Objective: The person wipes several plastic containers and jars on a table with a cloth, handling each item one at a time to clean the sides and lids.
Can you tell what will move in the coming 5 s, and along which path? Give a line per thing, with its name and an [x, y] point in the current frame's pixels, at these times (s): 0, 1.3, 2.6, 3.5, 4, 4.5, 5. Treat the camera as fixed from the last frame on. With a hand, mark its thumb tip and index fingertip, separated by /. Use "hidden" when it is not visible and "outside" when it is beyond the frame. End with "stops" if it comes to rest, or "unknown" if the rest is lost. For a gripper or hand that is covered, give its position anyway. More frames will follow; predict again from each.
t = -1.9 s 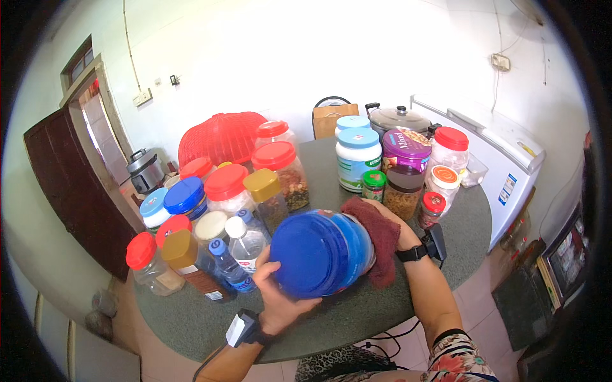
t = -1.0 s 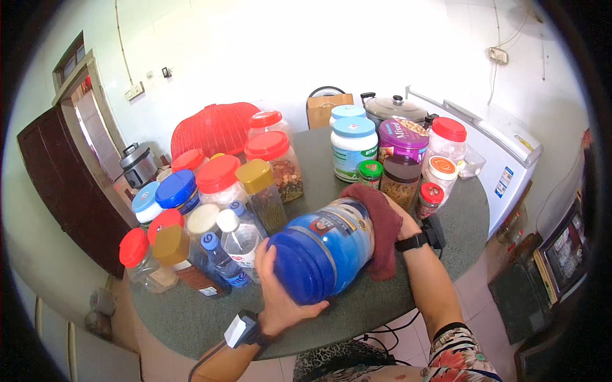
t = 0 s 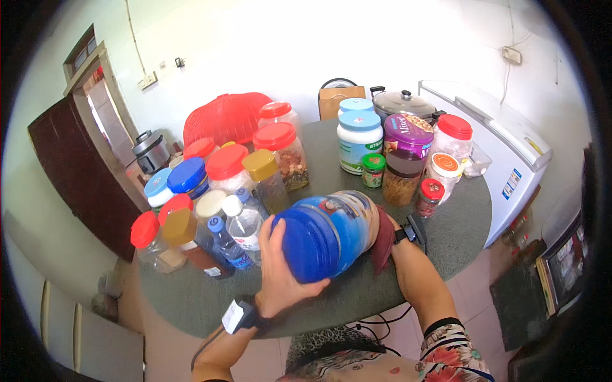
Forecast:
large blue-lidded Quaker oats jar: [325, 236] [308, 206] [298, 207] stops
dark red cloth: [383, 241] [363, 248] [368, 243] [400, 284] [467, 244] [469, 214] [468, 217]
left hand: [323, 279]/[280, 220] [314, 166]/[272, 136] [339, 237]/[333, 207] [340, 269]/[344, 253] [336, 276]/[342, 262] [337, 278]/[341, 264] [344, 276]/[349, 260]
right hand: [347, 215]/[338, 199] [330, 238]/[318, 221] [342, 211]/[344, 192] [388, 285]/[382, 266] [468, 218]/[470, 210] [475, 191]/[476, 191] [470, 201]/[473, 201]

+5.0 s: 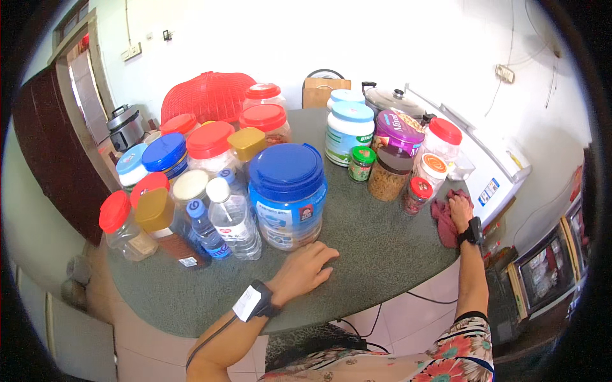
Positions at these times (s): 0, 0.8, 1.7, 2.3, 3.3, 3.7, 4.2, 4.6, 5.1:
large blue-lidded Quaker oats jar: [288, 198] [288, 198] [288, 198] [288, 198] [288, 198] [288, 198] [288, 198] [288, 198] [299, 171]
dark red cloth: [447, 219] [396, 248] [314, 148] [349, 217] [446, 227] [445, 220] [428, 251] [397, 254] [356, 238]
left hand: [330, 270]/[335, 253] [342, 271]/[348, 255] [334, 281]/[343, 266] [324, 264]/[328, 243] [318, 270]/[325, 255] [318, 266]/[324, 248] [312, 252]/[313, 232] [319, 250]/[317, 220] [316, 254]/[315, 226]
right hand: [450, 203]/[452, 204] [377, 239]/[376, 218] [303, 162]/[303, 154] [323, 206]/[322, 195] [449, 203]/[450, 198] [451, 202]/[451, 201] [421, 233]/[421, 226] [379, 240]/[377, 226] [325, 211]/[334, 184]

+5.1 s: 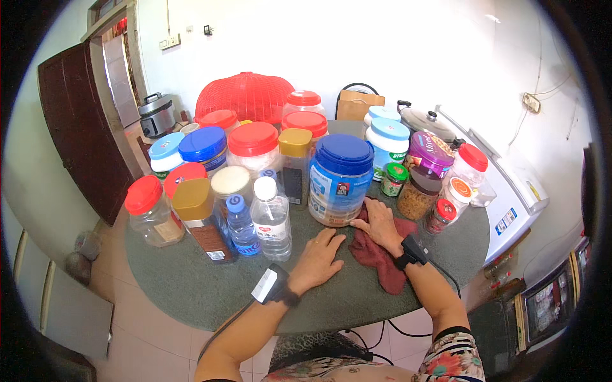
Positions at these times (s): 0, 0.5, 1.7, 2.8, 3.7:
large blue-lidded Quaker oats jar: [339, 180] [340, 170] [321, 162] stops
dark red cloth: [379, 252] [373, 243] [362, 225] [427, 182] [382, 226]
clear jar with dark brown lid: [419, 195] [419, 195] [419, 195] [410, 194] [369, 240]
left hand: [341, 263]/[343, 235] [340, 264]/[343, 243] [337, 262]/[340, 245] [332, 251]/[335, 239] [342, 259]/[336, 229]
right hand: [352, 223]/[364, 197] [349, 212]/[358, 178] [330, 216]/[340, 186] [433, 157]/[443, 141] [366, 228]/[370, 198]

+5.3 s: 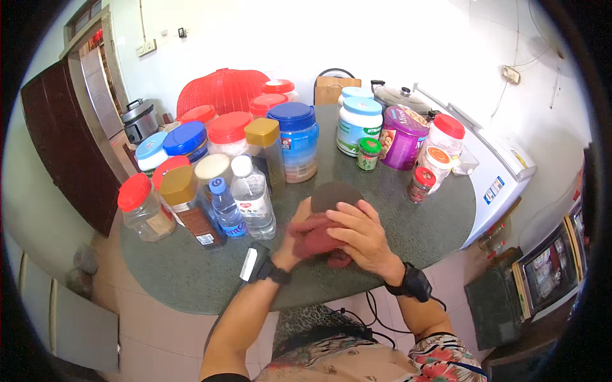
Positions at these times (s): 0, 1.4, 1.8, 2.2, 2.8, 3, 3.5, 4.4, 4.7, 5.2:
dark red cloth: [320, 238] [360, 237] [363, 254] [355, 269] [320, 216] [332, 211] [348, 213] [360, 194] [359, 216] [341, 210]
clear jar with dark brown lid: [336, 208] [332, 219] [333, 214] [328, 202] [328, 236] [329, 234] [332, 228] [331, 231] [330, 226] [326, 253]
left hand: [333, 236]/[328, 207] [339, 243]/[314, 199] [340, 238]/[314, 196] [336, 228]/[306, 191] [346, 244]/[335, 211] [344, 245]/[333, 209] [340, 245]/[314, 196] [359, 213]/[343, 166] [353, 227]/[335, 168] [337, 277]/[338, 235]
right hand: [341, 240]/[335, 229] [340, 201]/[333, 193] [355, 218]/[356, 213] [350, 247]/[348, 242] [326, 199]/[318, 189] [326, 181]/[322, 177] [347, 199]/[336, 191] [370, 166]/[363, 164] [344, 188]/[332, 178] [339, 215]/[317, 206]

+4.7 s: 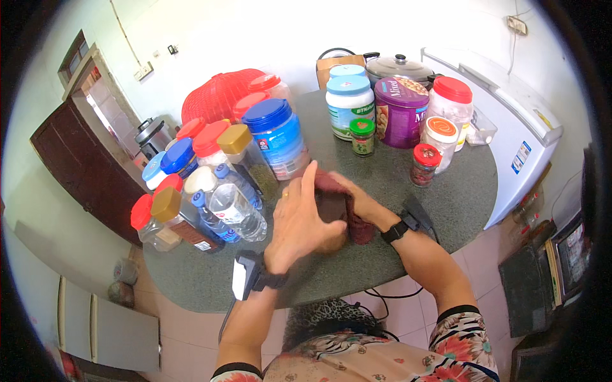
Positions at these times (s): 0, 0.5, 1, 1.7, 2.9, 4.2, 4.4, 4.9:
dark red cloth: [352, 208] [322, 207] [324, 218] [357, 202] [354, 192] [342, 231] [339, 237] [327, 241]
clear jar with dark brown lid: [330, 220] [321, 250] [336, 255] [313, 195] [312, 204] [305, 183] [304, 184] [300, 188]
left hand: [338, 224]/[309, 164] [324, 278]/[309, 238] [328, 288]/[333, 264] [305, 221]/[268, 168] [277, 203]/[287, 173] [327, 217]/[283, 189] [322, 216]/[285, 183] [310, 221]/[282, 165]
right hand: [329, 181]/[319, 171] [316, 213]/[298, 205] [323, 200]/[304, 203] [346, 172]/[324, 174] [348, 181]/[337, 163] [319, 216]/[304, 213] [319, 218]/[308, 220] [315, 216]/[297, 233]

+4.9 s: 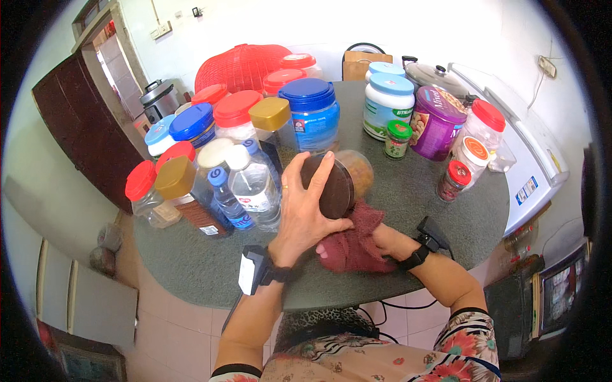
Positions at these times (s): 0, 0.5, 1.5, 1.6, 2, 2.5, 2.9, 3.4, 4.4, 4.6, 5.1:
dark red cloth: [355, 244] [407, 196] [378, 200] [376, 201] [371, 218] [372, 240] [368, 234] [395, 226] [375, 182] [385, 187] [357, 174]
clear jar with dark brown lid: [338, 182] [325, 189] [323, 182] [321, 182] [302, 177] stops
small green-lidded jar: [397, 138] [397, 138] [397, 138] [397, 138] [397, 138] [393, 137] [385, 159] [361, 191] [357, 202] [364, 197] [367, 193]
left hand: [339, 219]/[327, 154] [341, 210]/[317, 165] [331, 187]/[320, 158] [327, 184]/[319, 157] [365, 162]/[368, 129] [396, 149]/[392, 127] [388, 161]/[383, 137] [364, 206]/[359, 156] [374, 210]/[360, 177] [372, 214]/[356, 178] [372, 211]/[359, 191]
right hand: [347, 215]/[321, 230] [407, 187]/[394, 176] [356, 202]/[359, 197] [356, 207]/[362, 203] [344, 227]/[347, 216] [340, 240]/[343, 223] [360, 236]/[365, 225] [394, 204]/[392, 198] [374, 177]/[370, 163] [382, 176]/[375, 175] [370, 171]/[356, 156]

